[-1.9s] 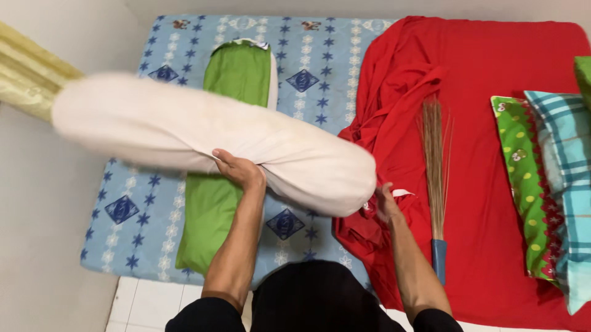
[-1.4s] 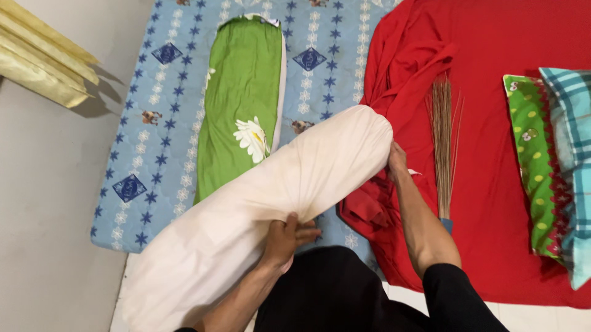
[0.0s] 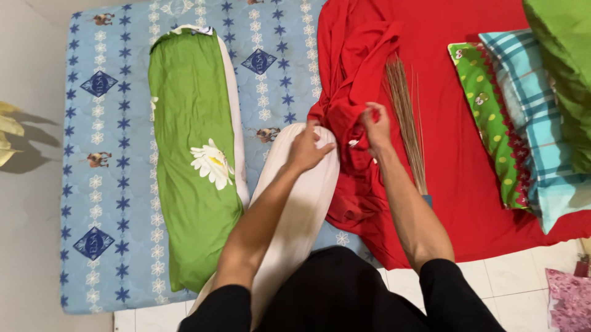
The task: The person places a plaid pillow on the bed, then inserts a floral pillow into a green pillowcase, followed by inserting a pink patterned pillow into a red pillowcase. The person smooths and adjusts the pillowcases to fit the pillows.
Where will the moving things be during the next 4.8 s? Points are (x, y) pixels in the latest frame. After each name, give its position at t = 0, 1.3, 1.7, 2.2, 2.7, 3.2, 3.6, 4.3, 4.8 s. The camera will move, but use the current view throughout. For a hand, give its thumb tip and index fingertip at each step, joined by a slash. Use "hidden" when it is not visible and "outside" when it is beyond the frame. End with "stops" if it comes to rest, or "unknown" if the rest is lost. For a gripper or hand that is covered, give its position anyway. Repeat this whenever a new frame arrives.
white bolster pillow: (274, 226) (295, 220) (292, 224) (290, 227) (294, 223) (279, 223) (274, 219) (285, 240) (280, 244)
red bolster pillowcase: (358, 78) (362, 71) (355, 75) (350, 83) (348, 88) (341, 83) (343, 83) (332, 104) (333, 109)
left hand: (332, 145)/(317, 126) (342, 166)/(351, 144) (312, 145)/(293, 114) (291, 141)/(274, 118) (299, 132)/(273, 122) (320, 133)/(285, 113) (347, 162)/(329, 132) (282, 160)/(277, 157) (277, 167)/(270, 171)
right hand: (364, 106)/(366, 102) (342, 133)/(346, 127) (363, 152)/(360, 141) (339, 170)/(339, 162) (334, 170)/(334, 160) (319, 178)/(320, 158) (334, 179)/(353, 161) (330, 183)/(330, 177) (307, 224)/(312, 186)

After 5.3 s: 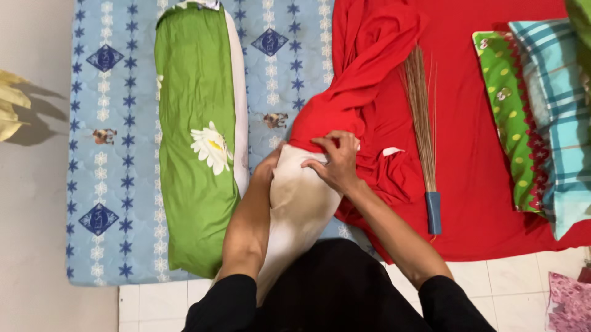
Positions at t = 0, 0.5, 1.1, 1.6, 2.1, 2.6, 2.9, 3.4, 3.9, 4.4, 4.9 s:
white bolster pillow: (288, 221) (290, 211) (281, 217) (286, 230) (289, 229) (288, 232) (286, 233) (285, 237) (282, 241) (282, 243) (290, 245)
red bolster pillowcase: (358, 83) (354, 81) (354, 89) (362, 95) (366, 94) (369, 95) (360, 102) (365, 109) (362, 111) (363, 108) (367, 108)
left hand: (297, 155)/(303, 159) (294, 164)/(299, 166) (297, 162)/(286, 133) (294, 169)/(301, 165) (288, 151)/(285, 152) (324, 187)/(318, 149) (321, 191)/(315, 157) (316, 189)/(306, 164) (278, 186)/(279, 177) (286, 172)/(274, 180) (294, 199)/(290, 187)
right hand: (309, 168)/(321, 148) (336, 165)/(337, 142) (324, 179)/(328, 164) (325, 191)/(330, 163) (340, 174)/(343, 163) (327, 162)/(335, 153) (340, 162)/(346, 156) (339, 181)/(337, 178) (329, 198)/(335, 187) (310, 186)/(323, 179) (307, 174)/(313, 167)

